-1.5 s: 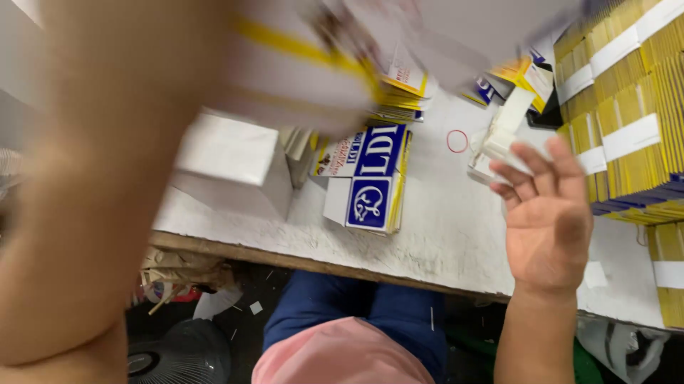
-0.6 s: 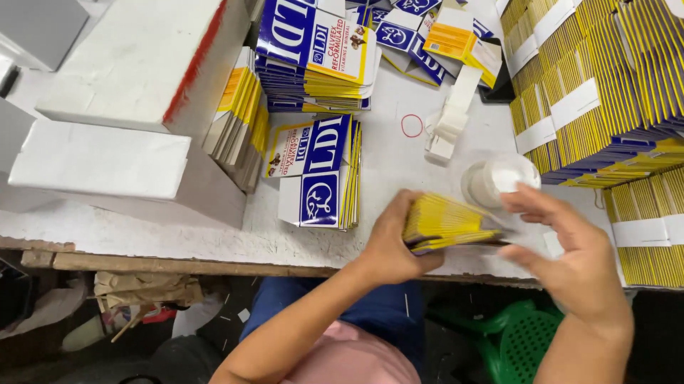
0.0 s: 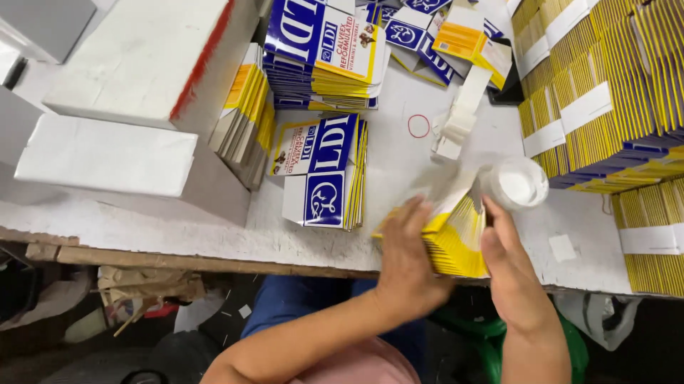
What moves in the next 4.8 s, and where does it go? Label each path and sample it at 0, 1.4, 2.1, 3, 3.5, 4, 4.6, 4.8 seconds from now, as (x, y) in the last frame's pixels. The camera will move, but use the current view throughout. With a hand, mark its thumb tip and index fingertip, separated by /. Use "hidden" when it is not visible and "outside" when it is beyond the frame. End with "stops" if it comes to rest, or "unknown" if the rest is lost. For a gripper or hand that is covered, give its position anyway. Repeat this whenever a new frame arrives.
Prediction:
stack of flat yellow and blue LDI cartons: (449, 226) (467, 233) (472, 239) (479, 237) (488, 233) (467, 232) (465, 242) (464, 240)
left hand: (462, 273)/(426, 213) (451, 239)/(441, 207) (455, 246)/(458, 206) (466, 257)/(458, 210) (487, 286)/(467, 181) (447, 260)/(431, 217) (315, 163)/(296, 108) (323, 183)/(330, 163)
right hand: (490, 231)/(479, 195) (491, 231)/(494, 190) (498, 238)/(493, 196) (505, 238)/(497, 199) (505, 245)/(510, 188) (491, 249)/(503, 181) (495, 249)/(505, 185) (495, 250)/(506, 187)

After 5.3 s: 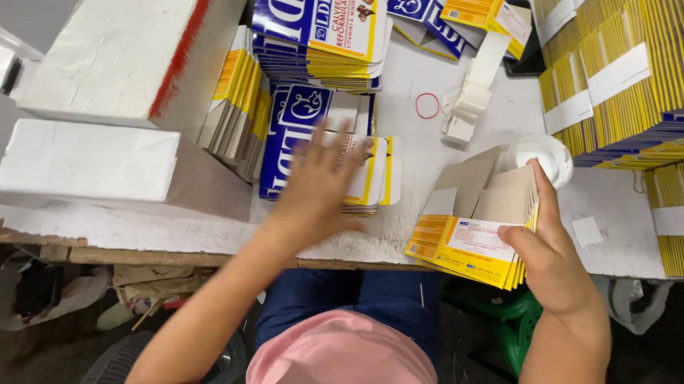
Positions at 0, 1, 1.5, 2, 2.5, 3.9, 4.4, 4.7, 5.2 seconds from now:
stack of flat yellow and blue LDI cartons: (478, 224) (501, 225) (508, 229) (503, 219) (481, 257) (318, 167) (356, 192) (440, 232) (467, 233)
left hand: (370, 230)/(375, 147) (483, 247)/(484, 195) (501, 247)/(489, 196) (490, 233)/(492, 185) (432, 270)/(451, 181) (294, 157)/(254, 119) (333, 217)/(261, 122) (416, 282)/(377, 178) (458, 264)/(414, 188)
right hand: (508, 231)/(525, 165) (526, 218)/(515, 178) (542, 224)/(529, 186) (515, 228)/(540, 182) (510, 257)/(523, 232) (343, 184)/(353, 156) (414, 228)/(417, 191) (496, 266)/(507, 246) (538, 229)/(516, 212)

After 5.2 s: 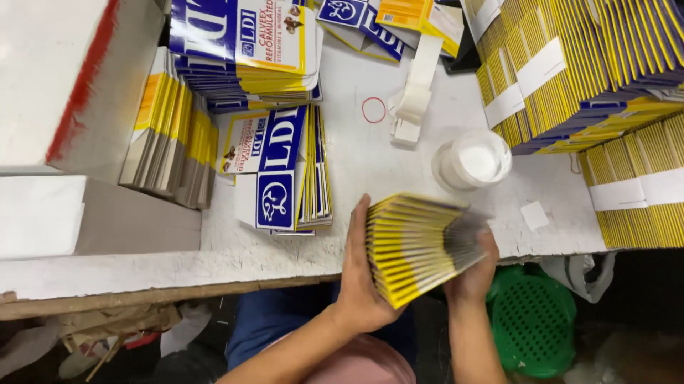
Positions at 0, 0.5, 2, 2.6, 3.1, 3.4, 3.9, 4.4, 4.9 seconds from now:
stack of flat yellow and blue LDI cartons: (422, 245) (430, 226) (427, 226) (429, 226) (439, 227) (400, 262) (420, 220) (417, 223) (411, 221)
left hand: (414, 279)/(362, 210) (431, 275)/(390, 220) (434, 243)/(421, 206) (432, 251)/(437, 189) (381, 229)/(394, 208) (306, 182)/(342, 193) (435, 279)/(405, 233) (426, 263)/(405, 218) (401, 251)/(410, 202)
right hand: (489, 234)/(469, 218) (480, 216)/(450, 182) (442, 218)/(430, 184) (442, 222)/(434, 182) (492, 237)/(480, 213) (506, 311)/(495, 269) (440, 214)/(432, 169) (439, 219)/(430, 177) (440, 219)/(426, 179)

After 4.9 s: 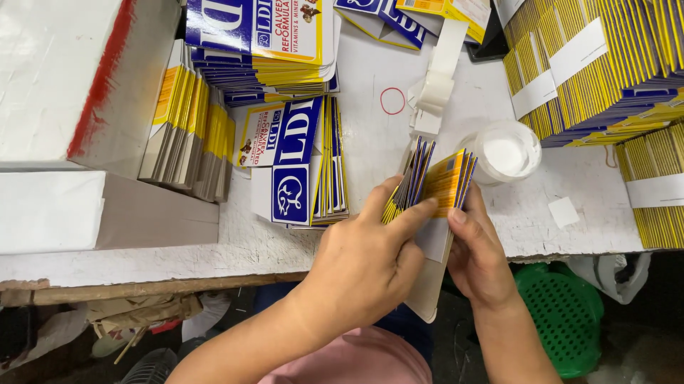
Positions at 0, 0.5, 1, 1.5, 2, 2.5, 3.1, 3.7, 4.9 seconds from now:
stack of flat yellow and blue LDI cartons: (427, 213) (417, 258) (342, 301) (261, 343) (255, 343) (256, 339) (257, 334) (259, 317) (411, 302)
left hand: (416, 246)/(428, 194) (386, 328)/(421, 258) (305, 354)/(292, 261) (208, 331)/(228, 304) (196, 329)/(216, 300) (199, 325)/(219, 302) (205, 316)/(226, 298) (216, 285)/(231, 272) (352, 324)/(343, 256)
right hand: (459, 212)/(445, 169) (435, 268)/(457, 188) (390, 294)/(388, 267) (337, 321)/(327, 302) (296, 269)/(300, 225) (312, 258)/(328, 213) (307, 227)/(316, 200) (284, 179)/(303, 157) (424, 324)/(445, 268)

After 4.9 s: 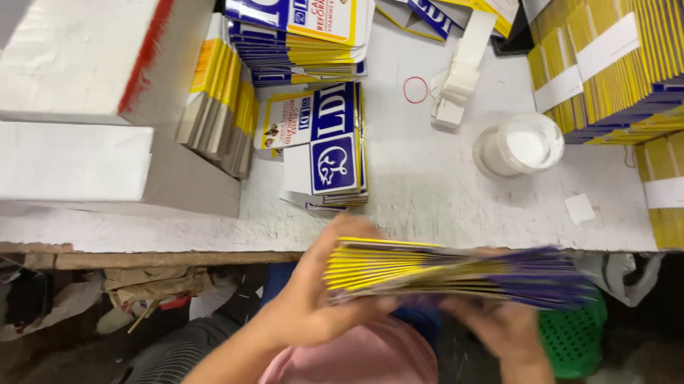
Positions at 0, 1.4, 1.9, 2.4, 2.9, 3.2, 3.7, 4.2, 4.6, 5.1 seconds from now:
stack of flat yellow and blue LDI cartons: (449, 275) (612, 260) (611, 221) (628, 205) (604, 188) stops
stack of flat yellow and blue LDI cartons: (321, 144) (321, 144) (321, 144) (321, 144) (321, 144) (308, 146) (368, 201) (347, 190) (411, 182) (420, 180)
left hand: (383, 299)/(375, 233) (563, 242)/(551, 210) (526, 256)/(516, 233) (440, 251)/(448, 241) (296, 179)/(289, 153) (303, 186)/(290, 157) (312, 270)/(268, 221) (364, 210)/(338, 186) (397, 217)/(383, 175) (396, 175)/(408, 143)
right hand: (443, 308)/(466, 256) (672, 363)/(660, 292) (644, 243)/(639, 229) outside/(683, 213) (547, 216)/(533, 194) (345, 127)/(362, 121) (399, 207)/(383, 197) (432, 252)/(410, 259) (410, 167)/(400, 134) (426, 165)/(414, 133)

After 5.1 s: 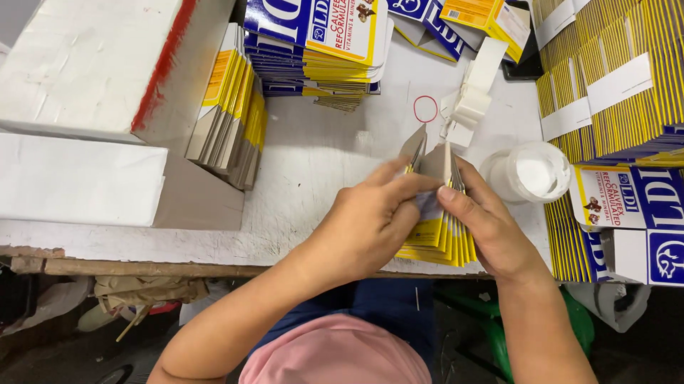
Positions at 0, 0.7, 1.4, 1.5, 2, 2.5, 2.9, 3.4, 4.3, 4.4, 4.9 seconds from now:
stack of flat yellow and blue LDI cartons: (436, 205) (438, 206) (380, 243) (364, 225) (465, 247) (646, 252) (631, 234) (636, 228) stops
stack of flat yellow and blue LDI cartons: (318, 27) (318, 27) (318, 27) (318, 27) (318, 27) (318, 27) (318, 27) (318, 27) (371, 75) (356, 177) (414, 206)
left hand: (419, 204)/(431, 171) (467, 240)/(440, 193) (370, 246)/(362, 204) (365, 250)/(355, 203) (458, 260)/(450, 235) (466, 253)/(467, 229) (419, 238)/(424, 222) (331, 189)/(343, 175) (254, 170)/(308, 155) (246, 182)/(305, 153) (438, 258)/(387, 199)
right hand: (446, 192)/(433, 156) (459, 189)/(443, 156) (433, 229)/(447, 185) (428, 241)/(432, 206) (502, 296)/(516, 263) (652, 277)/(659, 264) (663, 265)/(672, 250) outside (469, 105)/(453, 90) (457, 190)/(446, 177) (452, 218)/(444, 177)

